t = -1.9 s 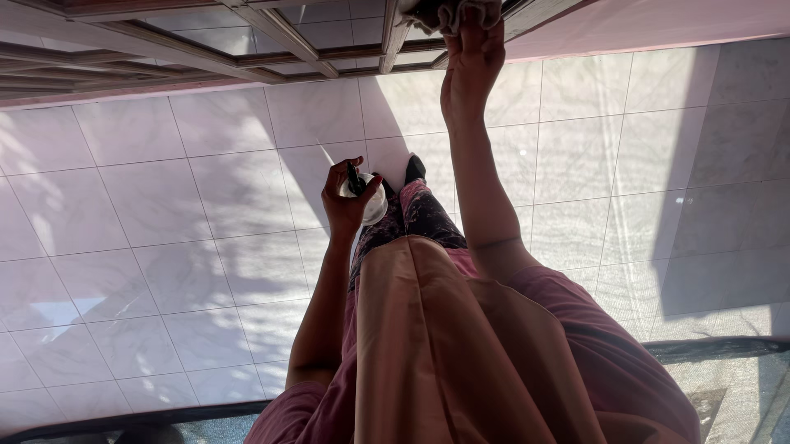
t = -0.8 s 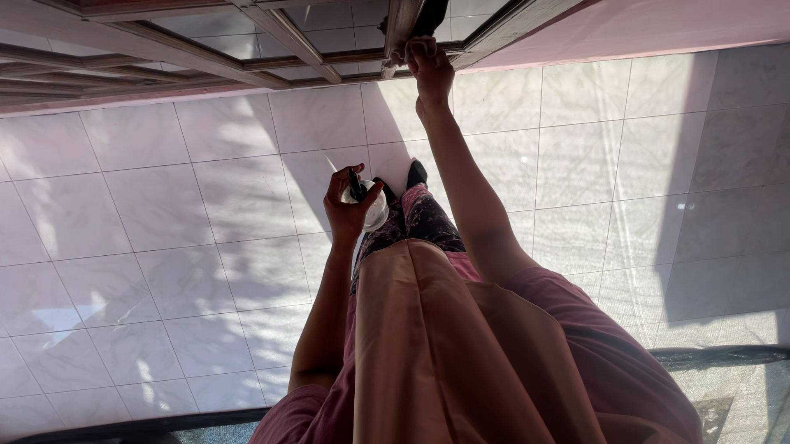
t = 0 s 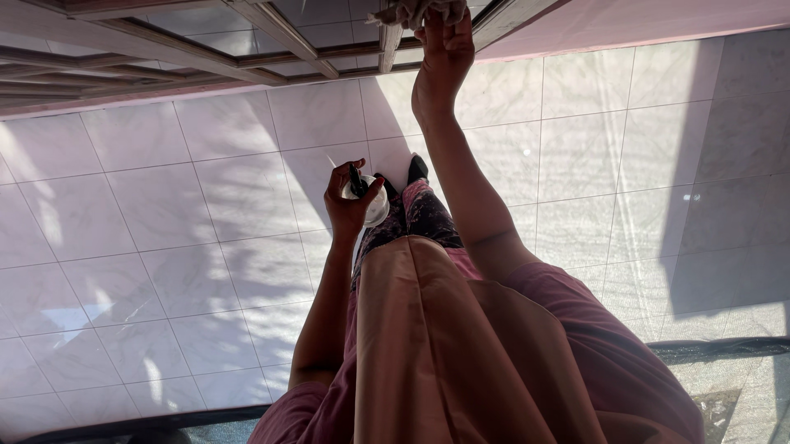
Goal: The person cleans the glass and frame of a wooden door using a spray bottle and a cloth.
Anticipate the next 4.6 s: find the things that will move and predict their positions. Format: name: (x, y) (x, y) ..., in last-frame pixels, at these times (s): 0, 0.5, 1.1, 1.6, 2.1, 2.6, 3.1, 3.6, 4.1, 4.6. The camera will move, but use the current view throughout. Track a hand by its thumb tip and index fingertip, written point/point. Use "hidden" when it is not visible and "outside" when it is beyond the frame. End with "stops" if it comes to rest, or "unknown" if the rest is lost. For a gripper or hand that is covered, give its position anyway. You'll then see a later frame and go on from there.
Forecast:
beige cleaning cloth: (422, 12) (410, 50) (437, 50) (457, 35) (493, 4) (477, 0) (414, 13) (415, 42) (436, 32) (462, 1)
right hand: (431, 18)/(438, 1) (408, 42)/(411, 38) (439, 48)/(442, 51) (467, 32)/(463, 30) (506, 12)/(506, 3) (493, 2)/outside (418, 23)/(429, 3) (411, 43)/(414, 39) (435, 30)/(439, 21) outside/(486, 0)

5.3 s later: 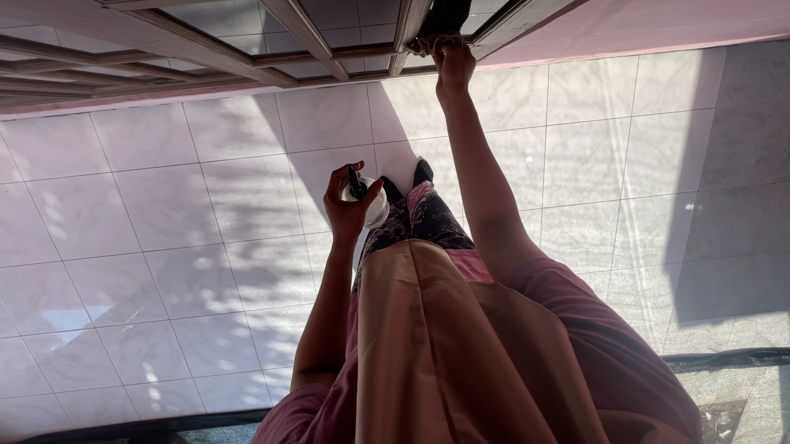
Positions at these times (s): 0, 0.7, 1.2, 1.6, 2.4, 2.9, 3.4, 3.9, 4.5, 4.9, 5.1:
clear spray bottle with black nozzle: (368, 201) (365, 202) (366, 201) (368, 201) (368, 205) (367, 196) (313, 200) (241, 175) (212, 179) (185, 246) (161, 252)
beige cleaning cloth: (439, 44) (477, 16) (502, 8) (480, 31) (433, 52) (429, 69) (383, 122) (371, 162) (335, 147) (260, 130) (227, 98)
left hand: (381, 184)/(357, 166) (379, 185)/(355, 167) (380, 183)/(356, 166) (381, 184)/(357, 167) (380, 188)/(356, 170) (383, 178)/(358, 159) (323, 173)/(286, 153) (239, 139)/(191, 112) (223, 148)/(166, 107) (218, 227)/(148, 172) (201, 237)/(130, 175)
right hand: (441, 49)/(439, 37) (488, 19)/(488, 11) (520, 10)/outside (491, 36)/(488, 26) (439, 42)/(438, 35) (435, 64)/(430, 48) (398, 111)/(389, 90) (376, 145)/(363, 138) (340, 134)/(328, 127) (292, 142)/(261, 125) (279, 130)/(230, 120)

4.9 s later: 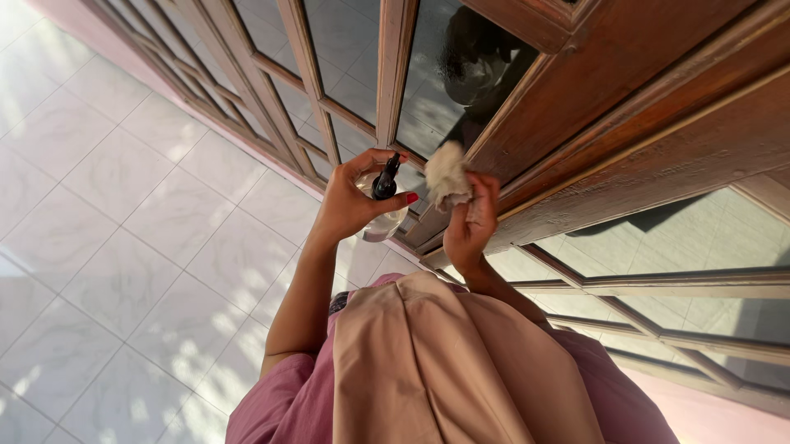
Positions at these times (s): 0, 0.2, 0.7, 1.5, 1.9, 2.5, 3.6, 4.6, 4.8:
clear spray bottle with black nozzle: (383, 203) (368, 200) (357, 191) (364, 202) (364, 208) stops
beige cleaning cloth: (448, 176) (489, 141) (453, 149) (518, 99) (542, 70) (531, 80) (559, 60) (590, 86) (625, 97)
left hand: (413, 201)/(403, 159) (400, 201)/(394, 156) (386, 200)/(390, 156) (391, 212)/(402, 172) (391, 218)/(402, 178) (389, 217)/(399, 179) stops
right hand: (456, 192)/(455, 173) (491, 166)/(490, 146) (429, 154)/(448, 135) (482, 111)/(503, 92) (519, 79)/(533, 61) (524, 86)/(537, 78) (554, 77)/(573, 47) (564, 79)/(596, 62) (606, 107)/(653, 94)

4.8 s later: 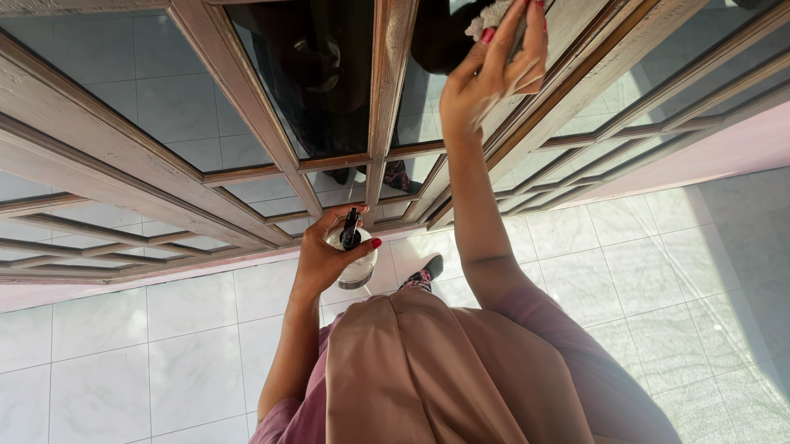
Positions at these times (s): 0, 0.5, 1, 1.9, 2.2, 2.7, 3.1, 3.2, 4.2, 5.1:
beige cleaning cloth: (499, 20) (483, 60) (441, 44) (423, 26) (482, 33) (462, 102) (443, 54) (427, 84) (415, 110) (401, 169)
right hand: (489, 37)/(519, 5) (464, 81)/(491, 52) (425, 65)/(439, 32) (403, 52)/(411, 20) (472, 38)/(496, 8) (441, 117)/(464, 93) (423, 78)/(443, 45) (406, 100)/(414, 72) (383, 142)/(407, 98) (384, 189)/(392, 164)

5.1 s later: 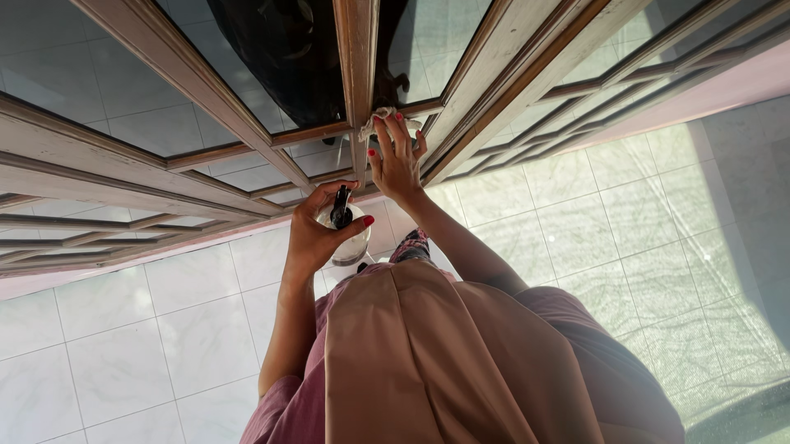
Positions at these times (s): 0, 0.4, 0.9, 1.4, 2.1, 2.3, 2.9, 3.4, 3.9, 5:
beige cleaning cloth: (389, 127) (427, 121) (438, 108) (466, 42) (405, 10) (406, 36) (429, 88) (414, 119) (406, 99) outside
right hand: (372, 149)/(379, 122) (417, 131)/(427, 105) (414, 122)/(438, 95) (435, 69)/(471, 29) (365, 55)/outside (365, 81)/(384, 21) (397, 106)/(432, 75) (391, 142)/(408, 108) (376, 127)/(398, 88) (417, 5)/outside

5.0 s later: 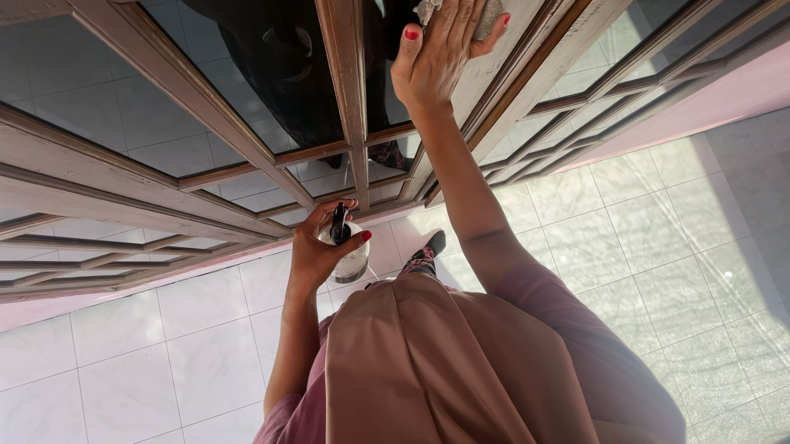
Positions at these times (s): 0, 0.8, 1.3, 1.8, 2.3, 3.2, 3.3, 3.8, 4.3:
beige cleaning cloth: (459, 15) (429, 103) (425, 138) (388, 145) (396, 65) (440, 106) (440, 113) (430, 130) (371, 132)
left hand: (369, 237)/(351, 203) (372, 237)/(353, 205) (374, 241)/(356, 207) (372, 241)/(354, 208) (367, 245)/(348, 211) (364, 231)/(340, 200) (363, 228)/(338, 196) (360, 218)/(334, 197) (353, 222)/(326, 193)
right hand: (413, 33)/outside (398, 122)/(424, 92) (399, 154)/(420, 126) (363, 168)/(376, 134) (362, 107)/(382, 51) (405, 125)/(439, 93) (404, 131)/(438, 100) (399, 147)/(427, 121) (346, 164)/(358, 129)

